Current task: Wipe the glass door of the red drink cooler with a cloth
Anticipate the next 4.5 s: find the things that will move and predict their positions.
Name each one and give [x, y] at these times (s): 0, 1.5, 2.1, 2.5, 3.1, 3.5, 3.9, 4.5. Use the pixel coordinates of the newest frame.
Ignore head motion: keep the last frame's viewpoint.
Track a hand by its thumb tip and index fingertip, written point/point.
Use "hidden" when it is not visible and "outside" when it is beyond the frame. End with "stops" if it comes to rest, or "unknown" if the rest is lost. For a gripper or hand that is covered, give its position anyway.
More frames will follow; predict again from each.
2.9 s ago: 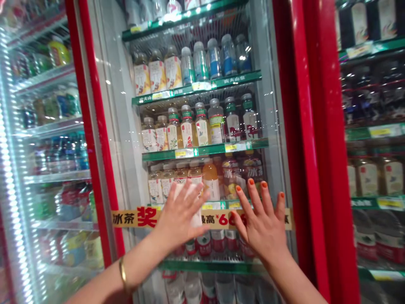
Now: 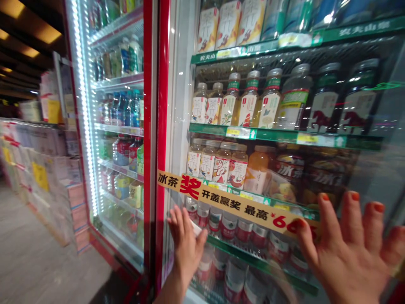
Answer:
white wiping cloth: [193, 229] [182, 212] [241, 217] [196, 196] [223, 216] [183, 211] [180, 224] [261, 243]
left hand: [206, 230]/[190, 213] [200, 214]/[177, 200] [251, 222]/[235, 193] [211, 201]/[192, 181] [233, 220]/[216, 196] [196, 213]/[176, 201] [193, 224]/[175, 212] [245, 291]/[230, 231]
right hand: [297, 219]/[328, 196] [277, 249]/[299, 230] [274, 248]/[297, 236] [273, 246]/[296, 235] [275, 250]/[298, 237] [277, 252]/[299, 239] [277, 252]/[299, 239] [253, 299]/[254, 255]

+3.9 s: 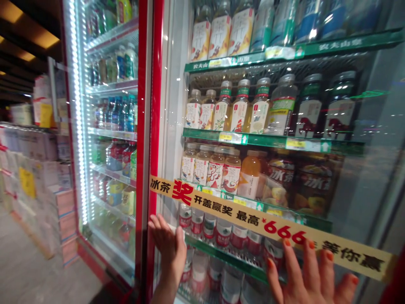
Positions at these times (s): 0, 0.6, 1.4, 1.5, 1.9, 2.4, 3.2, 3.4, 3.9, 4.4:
white wiping cloth: [171, 231] [253, 250] outside [404, 159] outside outside [361, 61] [252, 159] [220, 165] [202, 143]
left hand: [185, 232]/[167, 219] [236, 302]/[223, 238] [218, 174]/[211, 149] [217, 174]/[210, 149] unknown
right hand: [270, 260]/[290, 245] outside/[245, 263] [292, 196]/[348, 160] [291, 188]/[354, 147] [308, 149]/[369, 94] [315, 132]/[383, 82] [276, 122]/[299, 72] [236, 205]/[225, 158] [212, 192]/[198, 158] [200, 164]/[186, 140]

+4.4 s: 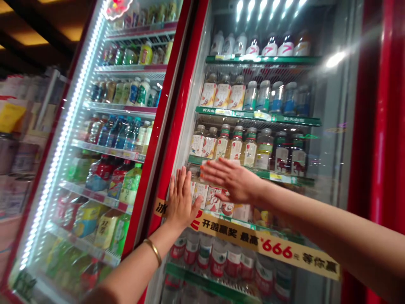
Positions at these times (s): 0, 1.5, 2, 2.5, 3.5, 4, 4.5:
white wiping cloth: [214, 172] [321, 300] outside outside [243, 297] [249, 279] [283, 282]
left hand: [199, 195]/[189, 172] [203, 250]/[210, 234] [203, 251]/[208, 235] [203, 255]/[206, 236] [193, 285]/[194, 265] unknown
right hand: [212, 190]/[201, 169] [265, 295]/[298, 287] outside/[265, 297] outside/[259, 299] outside/[243, 285] [229, 294]/[245, 266] [251, 289]/[272, 268]

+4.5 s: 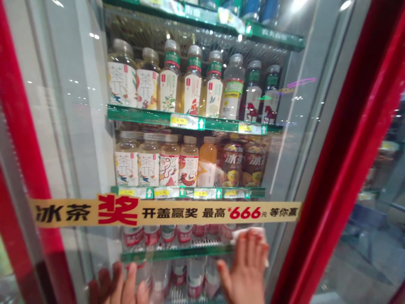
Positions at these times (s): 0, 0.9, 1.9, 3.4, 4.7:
white wiping cloth: [251, 243] [198, 234] [186, 225] [210, 218] [245, 186]
right hand: [218, 258]/[241, 234] [167, 263]/[183, 227] [154, 250]/[169, 218] [180, 259]/[171, 217] [212, 213]/[219, 184]

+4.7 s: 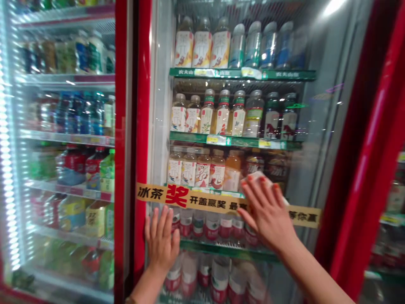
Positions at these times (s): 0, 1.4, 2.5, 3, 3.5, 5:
white wiping cloth: [264, 187] [284, 287] [307, 214] [300, 224] [290, 227] [248, 215]
left hand: [175, 228]/[172, 212] [195, 220]/[190, 204] stops
right hand: [238, 208]/[243, 185] [255, 281]/[276, 268] [263, 220]/[289, 203] [259, 225]/[286, 212] [257, 234]/[283, 219] [225, 235]/[235, 204]

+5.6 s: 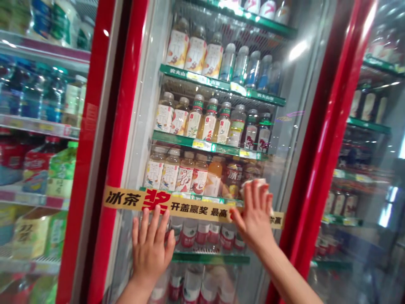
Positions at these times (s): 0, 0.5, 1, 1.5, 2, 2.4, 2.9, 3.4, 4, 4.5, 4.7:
white wiping cloth: [255, 190] [266, 184] [259, 155] [207, 109] [185, 119] [260, 146] [274, 219] [253, 251] [215, 242] [178, 247] [126, 248]
left hand: [171, 229]/[167, 212] [172, 229]/[167, 213] [173, 230]/[167, 213] [168, 230]/[166, 213] [166, 232]/[165, 217] [168, 232]/[167, 214] [167, 235]/[166, 218] [168, 235]/[166, 219] [166, 236]/[166, 219] [192, 260]/[193, 238] [158, 236]/[136, 225]
right hand: [227, 206]/[242, 184] [236, 198]/[249, 175] [227, 171]/[240, 148] [171, 141]/[177, 112] [144, 154]/[152, 121] [227, 168]/[234, 144] [243, 230]/[263, 215] [219, 255]/[243, 242] [193, 253]/[206, 229] [229, 268]/[239, 249] [241, 254]/[251, 238]

